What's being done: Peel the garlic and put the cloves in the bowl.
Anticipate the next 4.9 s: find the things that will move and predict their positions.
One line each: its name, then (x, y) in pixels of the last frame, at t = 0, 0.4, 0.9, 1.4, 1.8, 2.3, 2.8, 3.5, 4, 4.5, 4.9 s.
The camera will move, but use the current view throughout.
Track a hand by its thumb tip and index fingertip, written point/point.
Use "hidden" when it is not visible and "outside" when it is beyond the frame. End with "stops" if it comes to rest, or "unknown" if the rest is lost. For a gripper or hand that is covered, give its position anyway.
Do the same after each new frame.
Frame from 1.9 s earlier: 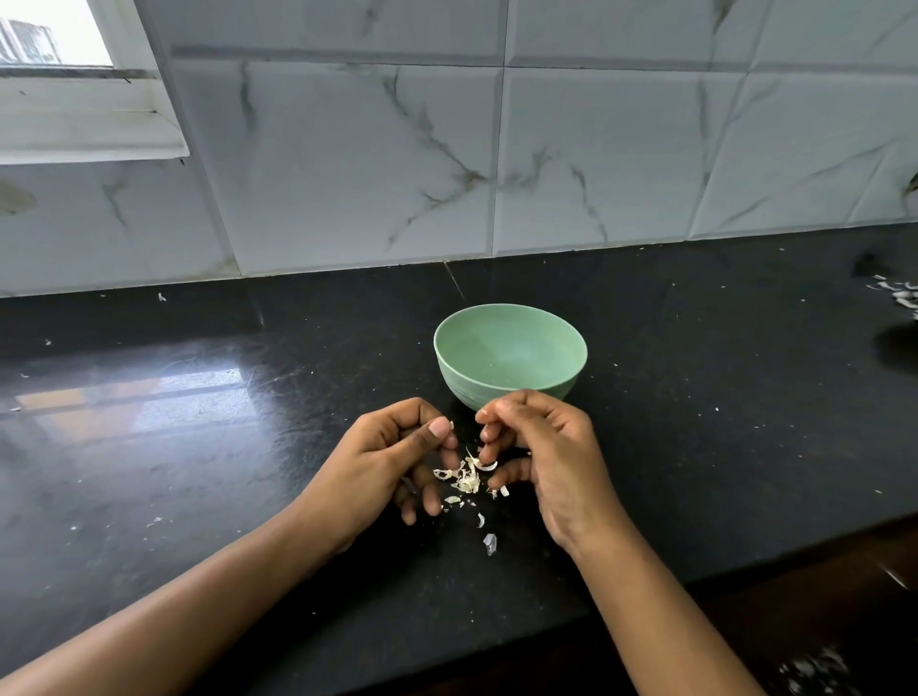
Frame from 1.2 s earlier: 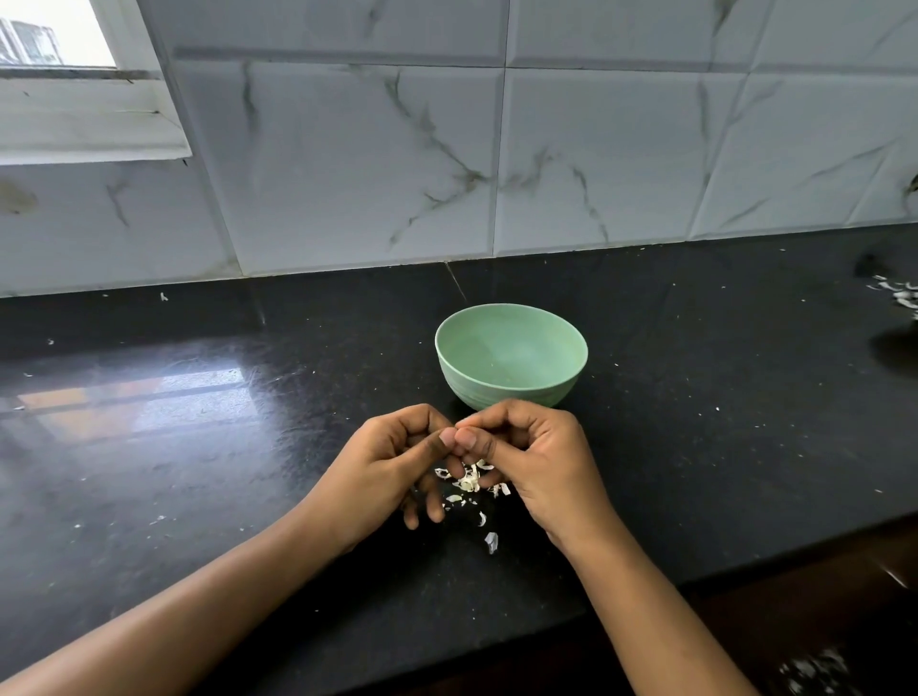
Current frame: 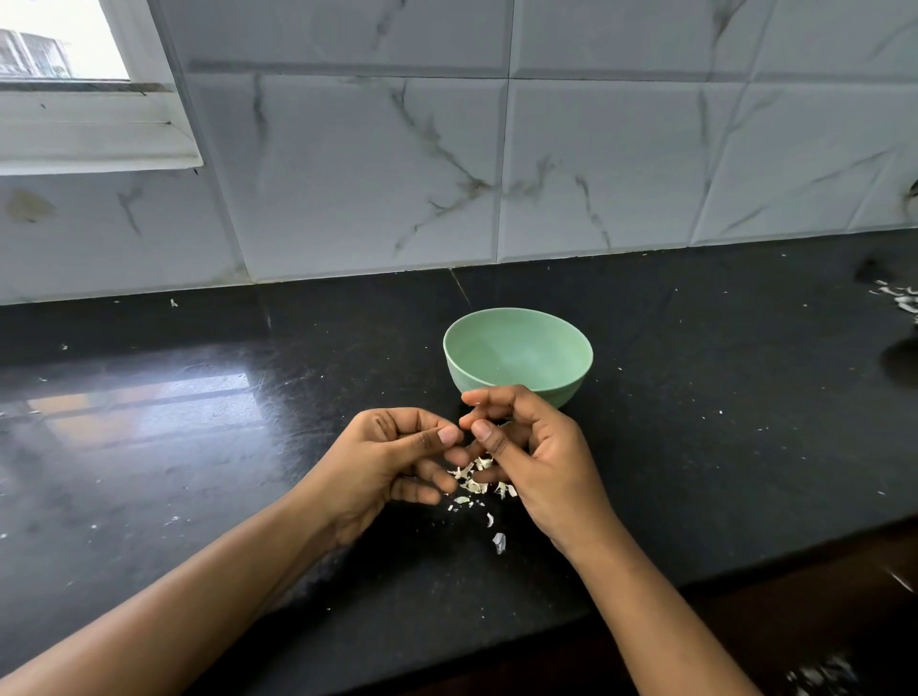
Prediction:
small garlic clove: (463, 435) (457, 431) (456, 437) (492, 429) (480, 438) (480, 450) (480, 444) (459, 423) (456, 421) (463, 425) (466, 420)
left hand: (460, 435)/(464, 443) (458, 435)/(469, 443) (458, 444)/(473, 452) (460, 444)/(479, 433) (446, 437)/(465, 430) (454, 449)/(467, 436) (479, 457)/(481, 444) (454, 423)/(460, 429) (448, 417)/(456, 436) (462, 427)/(468, 444) (465, 437)/(474, 426)
right hand: (470, 426)/(462, 399) (465, 434)/(461, 397) (454, 439)/(456, 394) (490, 421)/(519, 374) (481, 434)/(494, 390) (471, 448)/(497, 393) (477, 430)/(490, 419) (477, 436)/(477, 414) (476, 424)/(473, 396) (467, 429)/(472, 429) (472, 419)/(479, 427)

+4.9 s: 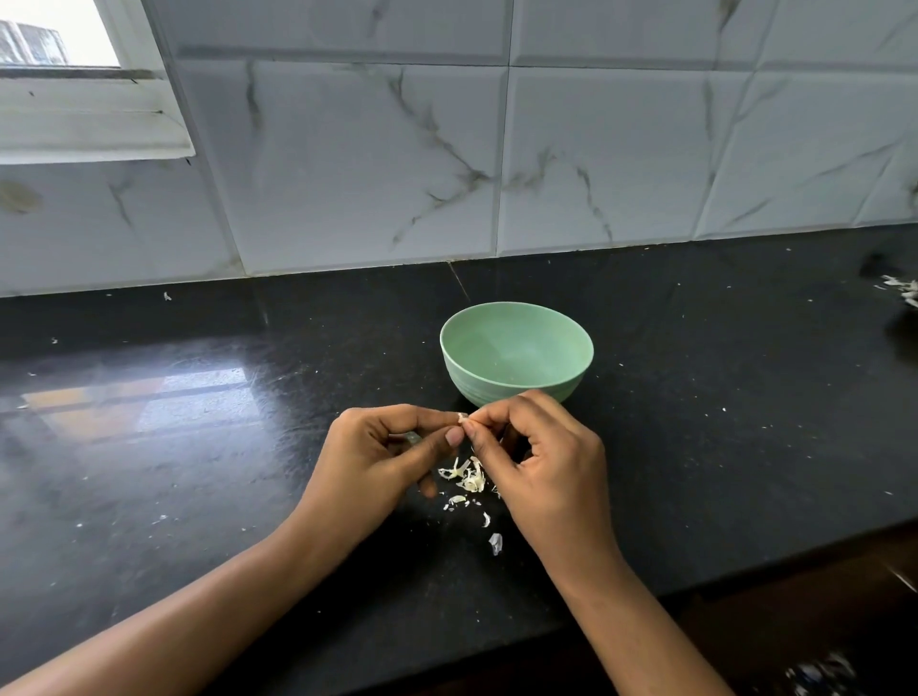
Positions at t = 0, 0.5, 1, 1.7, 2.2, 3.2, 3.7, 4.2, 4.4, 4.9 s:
small garlic clove: (462, 418) (468, 420) (471, 419) (481, 415) (470, 426) (456, 426) (481, 411) (552, 320) (534, 327) (505, 411)
left hand: (461, 435)/(470, 423) (462, 423)/(451, 437) (481, 454)/(456, 445) (455, 416)/(432, 460) (467, 443)/(476, 424) (453, 421)/(450, 447) (456, 443)/(459, 412) (471, 353)/(461, 334) (448, 368)/(467, 325) (451, 370)/(472, 323)
right hand: (468, 417)/(476, 425) (473, 420)/(483, 426) (476, 417)/(482, 426) (475, 417)/(483, 428) (464, 426)/(468, 449) (449, 435)/(453, 426) (482, 412)/(479, 409) (550, 323)/(559, 317) (534, 330)/(539, 326) (544, 342)/(528, 342)

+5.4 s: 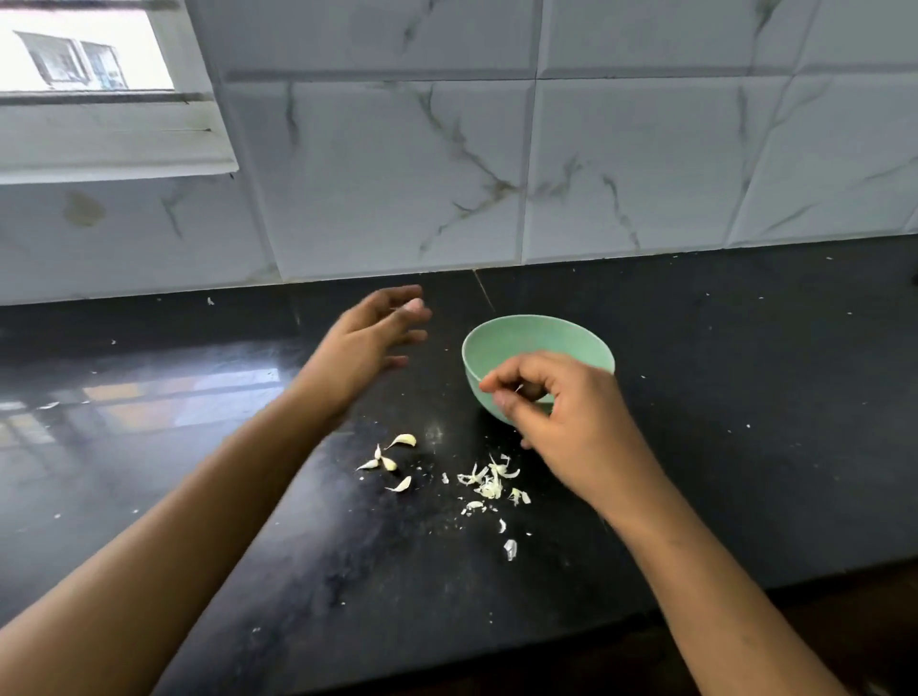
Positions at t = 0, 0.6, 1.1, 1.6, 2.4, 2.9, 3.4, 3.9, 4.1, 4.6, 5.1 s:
small garlic clove: (377, 453) (369, 455) (417, 422) (545, 458) (520, 456) (504, 454) (495, 422) (485, 426) (485, 430) (492, 447) (495, 444)
left hand: (416, 305)/(425, 295) (359, 476)/(354, 452) (376, 471)/(369, 470) (386, 433)/(387, 434) (424, 451)/(433, 444) (442, 456)/(454, 438) (493, 430)/(498, 409) (483, 431)/(484, 417) (483, 429)/(486, 424) (490, 444)/(490, 440) (485, 436)/(484, 438)
right hand: (495, 392)/(481, 389) (370, 446)/(357, 444) (433, 421)/(435, 424) (553, 456)/(543, 453) (574, 488)/(554, 487) (511, 447)/(503, 445) (500, 428)/(499, 411) (489, 424)/(486, 426) (484, 429)/(484, 433) (489, 436)/(486, 448) (494, 432)/(488, 445)

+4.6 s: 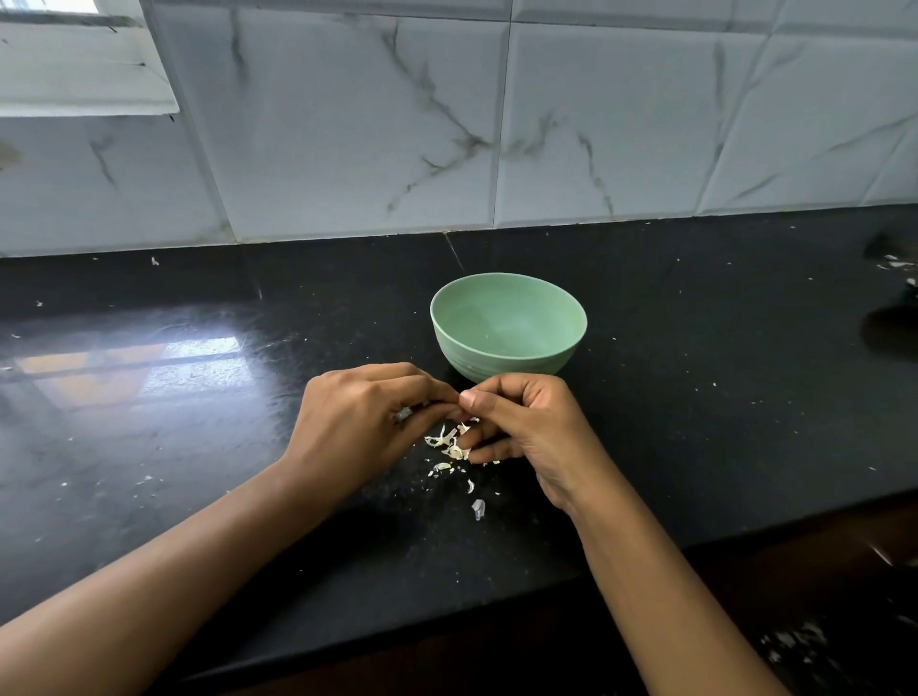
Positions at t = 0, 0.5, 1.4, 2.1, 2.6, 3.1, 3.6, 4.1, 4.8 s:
small garlic clove: (460, 402) (462, 398) (459, 388) (451, 384) (457, 385) (461, 376) (463, 383) stops
left hand: (459, 402)/(459, 399) (453, 393)/(452, 396) (458, 381)/(452, 395) (441, 383)/(450, 394) (453, 384)/(448, 406) (458, 384)/(461, 393) stops
right hand: (458, 394)/(455, 406) (464, 390)/(457, 403) (462, 400)/(464, 408) (473, 386)/(457, 374) (461, 385)/(464, 378) (461, 373)/(468, 377) (460, 383)/(465, 397) (456, 386)/(458, 399) (461, 391)/(462, 387)

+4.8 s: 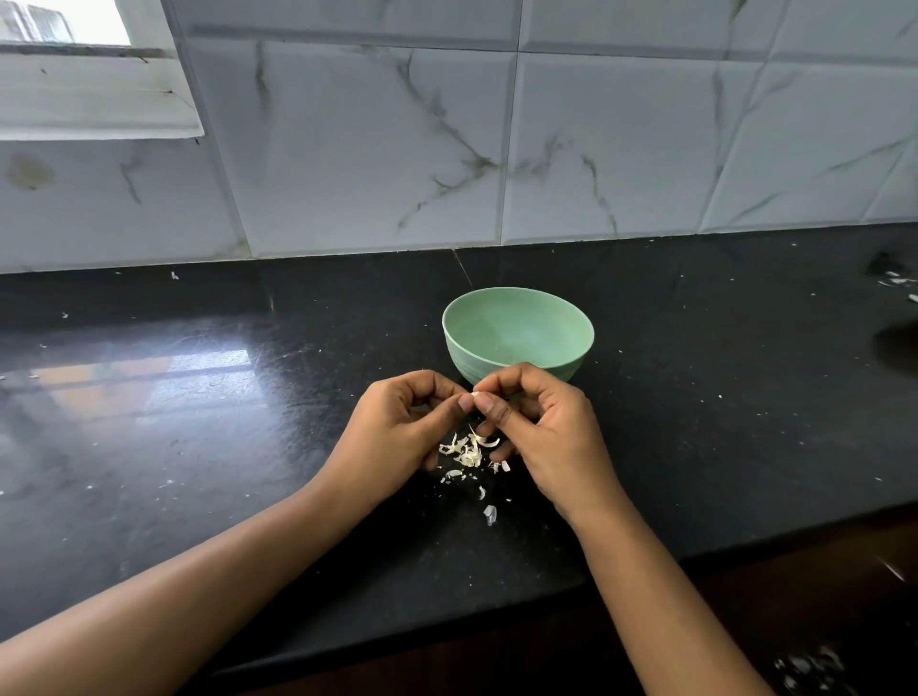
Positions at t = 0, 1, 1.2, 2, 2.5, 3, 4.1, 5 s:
left hand: (470, 397)/(469, 410) (475, 408)/(471, 415) (472, 403)/(475, 412) (470, 396)/(466, 403) (466, 409)/(464, 417) (449, 396)/(443, 406) (450, 397)/(465, 383) (458, 395)/(459, 413)
right hand: (473, 398)/(475, 395) (474, 401)/(472, 395) (473, 398)/(471, 392) (472, 402)/(473, 402) (473, 397)/(470, 396) (486, 383)/(487, 383) (484, 393)/(484, 397) (477, 395)/(472, 396)

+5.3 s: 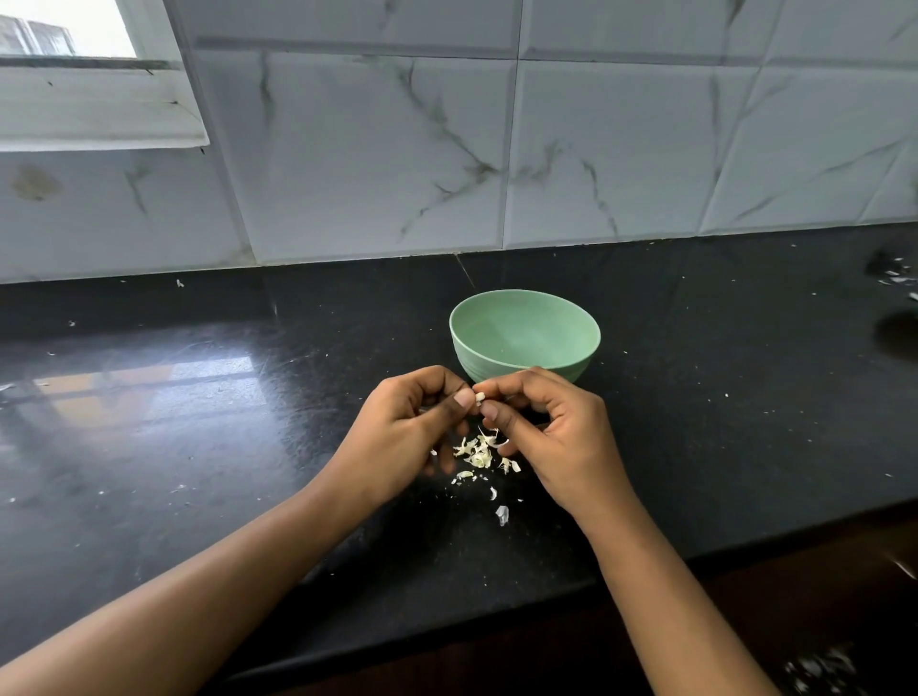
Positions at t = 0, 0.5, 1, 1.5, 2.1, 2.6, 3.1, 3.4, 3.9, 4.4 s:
left hand: (469, 392)/(468, 415) (472, 397)/(469, 422) (468, 413)/(457, 431) (474, 392)/(469, 426) (472, 392)/(467, 424) (493, 409)/(492, 399) (483, 404)/(484, 403) (477, 406)/(473, 418) (469, 372)/(479, 430) (474, 401)/(488, 415)
right hand: (480, 405)/(477, 392) (480, 403)/(480, 402) (475, 410)/(475, 414) (478, 407)/(476, 391) (494, 395)/(484, 398) (485, 399)/(483, 404) (486, 399)/(485, 404) (486, 399)/(485, 407) (483, 399)/(482, 402) (487, 399)/(480, 387)

